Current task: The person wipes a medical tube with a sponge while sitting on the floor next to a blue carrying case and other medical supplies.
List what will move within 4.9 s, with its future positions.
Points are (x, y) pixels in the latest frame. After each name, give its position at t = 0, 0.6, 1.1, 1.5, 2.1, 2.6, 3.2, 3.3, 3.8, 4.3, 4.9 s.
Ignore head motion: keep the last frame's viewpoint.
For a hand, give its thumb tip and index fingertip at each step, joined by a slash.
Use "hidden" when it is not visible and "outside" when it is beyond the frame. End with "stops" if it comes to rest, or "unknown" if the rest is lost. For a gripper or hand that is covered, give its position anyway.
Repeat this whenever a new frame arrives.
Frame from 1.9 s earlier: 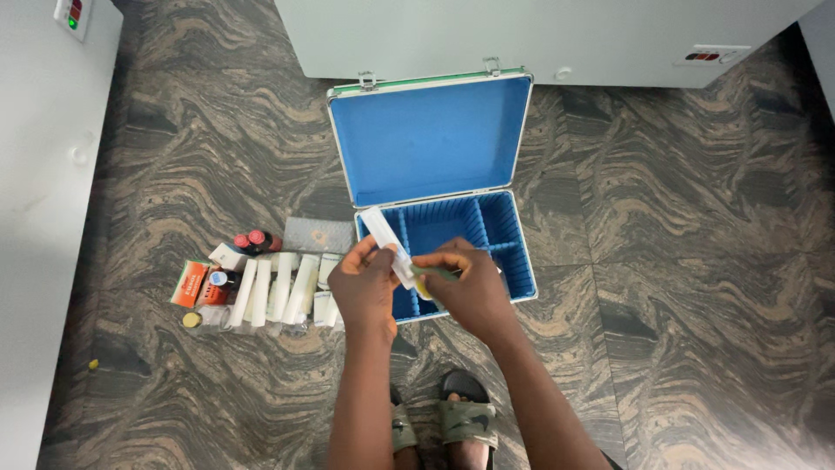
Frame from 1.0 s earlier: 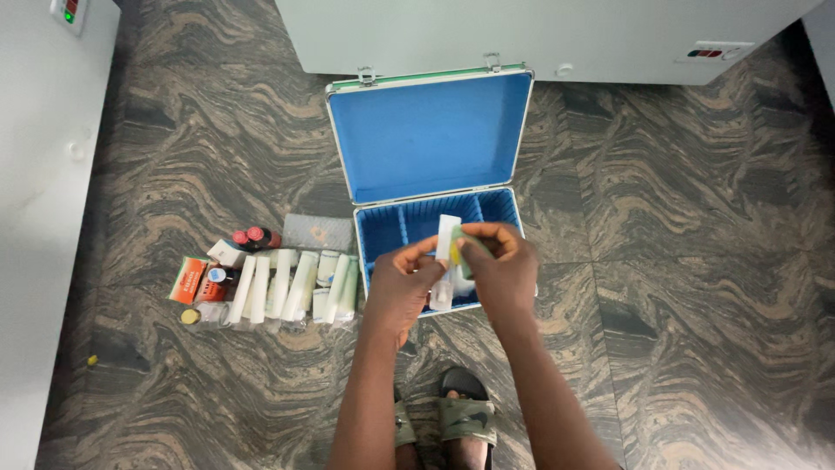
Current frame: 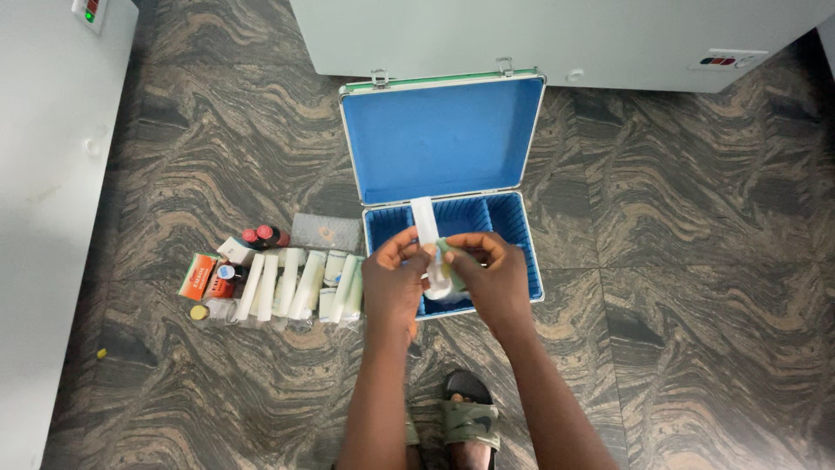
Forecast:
white medical tube packet with blue part: (431, 244) (381, 222) (403, 240) (410, 245) (412, 245) (405, 242) (417, 243) stops
green and yellow sponge: (451, 261) (444, 261) (442, 258) (449, 255) (454, 256) (473, 239) (449, 255) (447, 256) (452, 257) (455, 253) (489, 242)
left hand: (430, 249)/(424, 230) (388, 230)/(382, 219) (409, 241)/(407, 224) (415, 242)/(413, 228) (417, 240)/(415, 227) (403, 237)/(404, 225) (400, 226)/(428, 230) (406, 228)/(433, 233) (425, 236)/(433, 230) (399, 235)/(404, 223) (390, 233)/(393, 221)
right hand: (450, 255)/(452, 243) (443, 259)/(441, 247) (430, 261)/(431, 241) (435, 263)/(443, 248) (441, 264)/(449, 245) (462, 246)/(472, 230) (433, 263)/(438, 238) (433, 264)/(436, 241) (441, 261)/(447, 240) (448, 259)/(450, 238) (474, 247)/(484, 228)

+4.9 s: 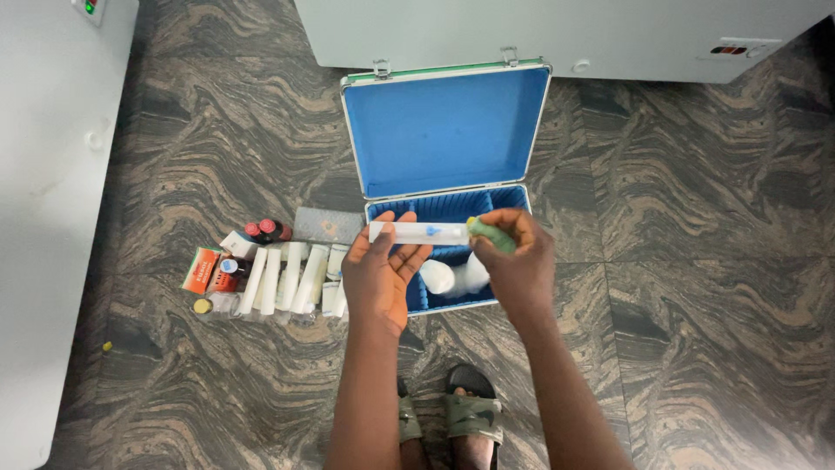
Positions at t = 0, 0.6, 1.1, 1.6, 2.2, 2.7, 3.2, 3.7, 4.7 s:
white medical tube packet with blue part: (419, 232) (452, 233) (477, 225) (495, 228) (488, 218) (459, 214) (415, 240) (388, 248) (413, 260)
green and yellow sponge: (489, 235) (505, 225) (503, 230) (513, 228) (496, 234) (468, 238) (441, 258) (441, 265) (435, 264)
left hand: (389, 226)/(392, 214) (427, 248)/(423, 237) (464, 249)/(460, 225) (484, 257)/(487, 235) (488, 251)/(483, 231) (453, 241)/(458, 228) (409, 231)/(420, 227) (362, 229)/(371, 220) (396, 225)/(407, 219)
right hand: (474, 240)/(484, 221) (504, 221)/(511, 211) (518, 216)/(518, 212) (516, 219)/(526, 218) (497, 224)/(508, 224) (477, 229)/(478, 226) (431, 260)/(442, 250) (431, 274)/(440, 263) (429, 265)/(434, 253)

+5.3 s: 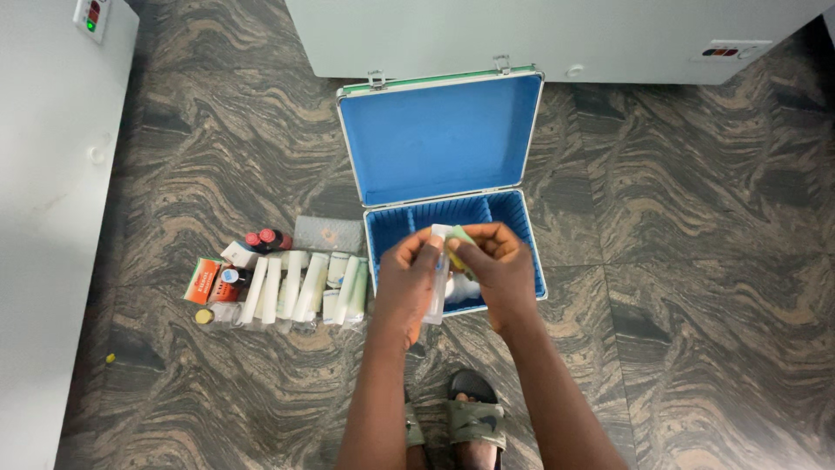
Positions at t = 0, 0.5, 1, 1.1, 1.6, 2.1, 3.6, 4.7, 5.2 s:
white medical tube packet with blue part: (437, 273) (437, 268) (373, 249) (367, 251) (396, 241) (404, 244) (414, 239) (430, 241) (449, 238)
green and yellow sponge: (459, 251) (451, 249) (415, 274) (413, 273) (445, 260) (487, 235) (471, 251) (481, 239) (494, 237)
left hand: (438, 238)/(449, 236) (431, 233)/(441, 223) (348, 224)/(354, 211) (340, 228)/(344, 214) (377, 226)/(384, 223) (383, 233)/(390, 235) (371, 226)/(395, 226) (394, 237)/(411, 230) (420, 238)/(426, 243)
right hand: (455, 243)/(460, 235) (450, 239)/(455, 226) (402, 272)/(402, 258) (400, 273)/(401, 259) (433, 262)/(434, 246) (471, 235)/(481, 219) (453, 260)/(460, 238) (470, 237)/(482, 226) (490, 232)/(502, 223)

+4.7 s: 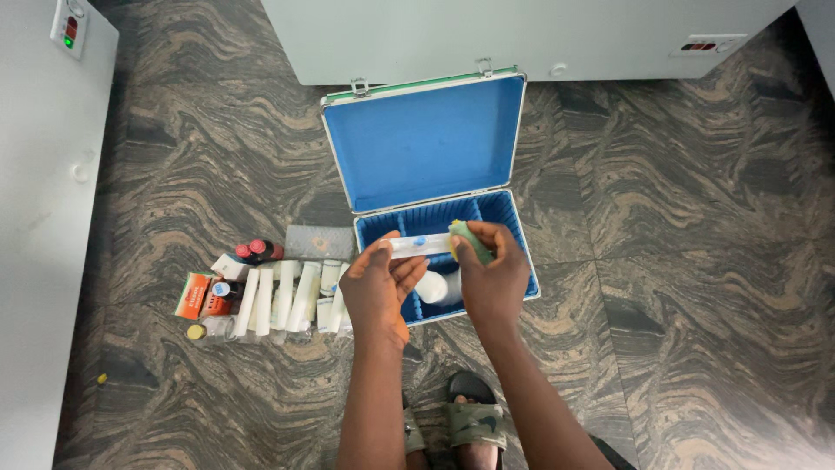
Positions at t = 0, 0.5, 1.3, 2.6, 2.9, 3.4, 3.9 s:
white medical tube packet with blue part: (417, 245) (436, 242) (434, 218) (433, 199) (430, 199) (463, 228) (458, 242)
green and yellow sponge: (468, 242) (480, 239) (472, 236) (431, 254) (424, 250) (486, 227) (505, 220)
left hand: (382, 244)/(398, 235) (407, 243)/(414, 248) (400, 244)/(403, 243) (418, 243)/(420, 247) (408, 241)/(412, 246) (439, 256)/(440, 258) (423, 269)/(427, 268)
right hand: (457, 240)/(468, 228) (476, 234)/(488, 224) (475, 226)/(481, 219) (441, 242)/(441, 241) (433, 240)/(434, 238) (497, 219)/(498, 217) (503, 220)/(505, 202)

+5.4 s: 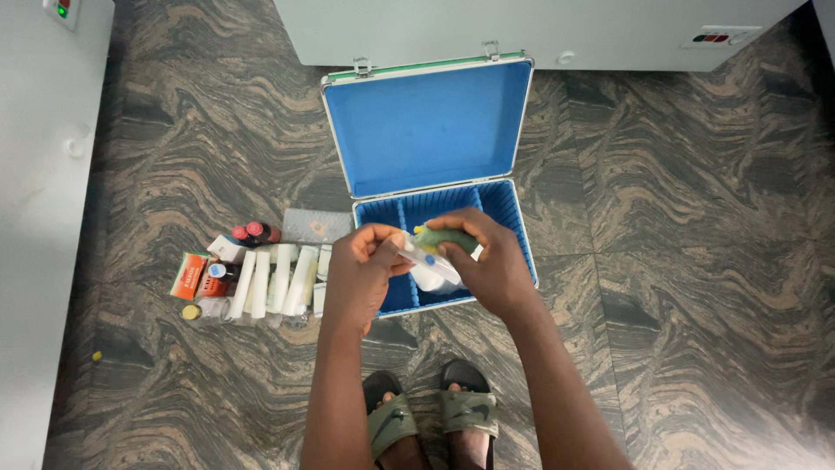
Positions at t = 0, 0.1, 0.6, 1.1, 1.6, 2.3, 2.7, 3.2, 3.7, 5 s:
white medical tube packet with blue part: (429, 260) (425, 261) (397, 242) (358, 260) (412, 275) (401, 268) (351, 254) (370, 256) (400, 264) (352, 267)
green and yellow sponge: (442, 240) (445, 245) (454, 248) (397, 291) (420, 242) (408, 248) (390, 285) (435, 271) (429, 242) (399, 303)
left hand: (399, 235)/(409, 238) (394, 231)/(404, 235) (356, 219)/(368, 219) (322, 227)/(343, 220) (379, 217)/(419, 212) (358, 212)/(399, 201) (305, 219)/(349, 201) (323, 221)/(349, 221) (371, 221)/(400, 213) (311, 225)/(334, 207)
right hand: (439, 249)/(433, 224) (441, 254)/(435, 230) (455, 248)/(452, 231) (403, 288)/(392, 270) (416, 247)/(414, 226) (409, 252)/(394, 228) (390, 294)/(366, 278) (435, 270)/(422, 255) (432, 242)/(428, 221) (400, 303)/(386, 287)

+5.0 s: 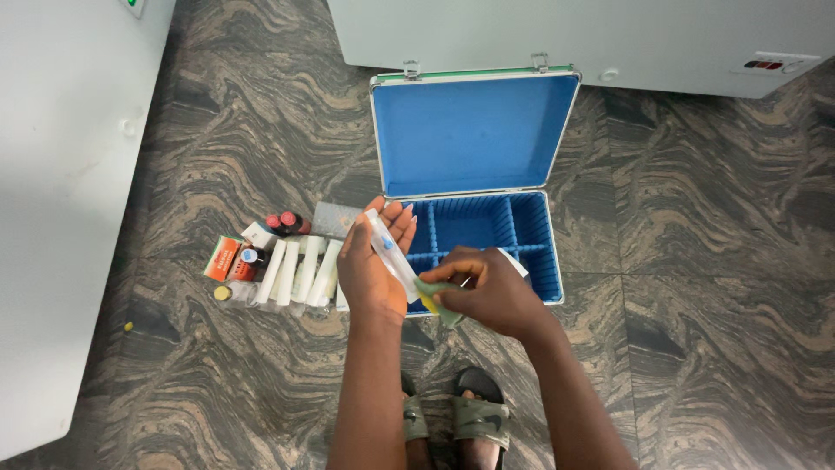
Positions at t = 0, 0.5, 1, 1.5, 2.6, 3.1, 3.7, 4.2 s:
white medical tube packet with blue part: (393, 257) (439, 269) (459, 279) (404, 251) (437, 261) (445, 270) (489, 230) (479, 230)
green and yellow sponge: (437, 298) (463, 247) (471, 237) (430, 272) (464, 239) (460, 239) (501, 231) (492, 232)
left hand: (359, 212)/(380, 197) (428, 216)/(432, 204) (444, 217)/(457, 211) (378, 217)/(389, 206) (424, 208)/(446, 205) (452, 213)/(459, 207) (489, 220)/(492, 202) (476, 218)/(487, 211)
right hand: (439, 298)/(425, 280) (461, 248)/(461, 226) (463, 240)/(466, 216) (422, 283)/(417, 261) (469, 238)/(466, 211) (460, 234)/(463, 214) (505, 221)/(508, 214) (504, 221)/(505, 214)

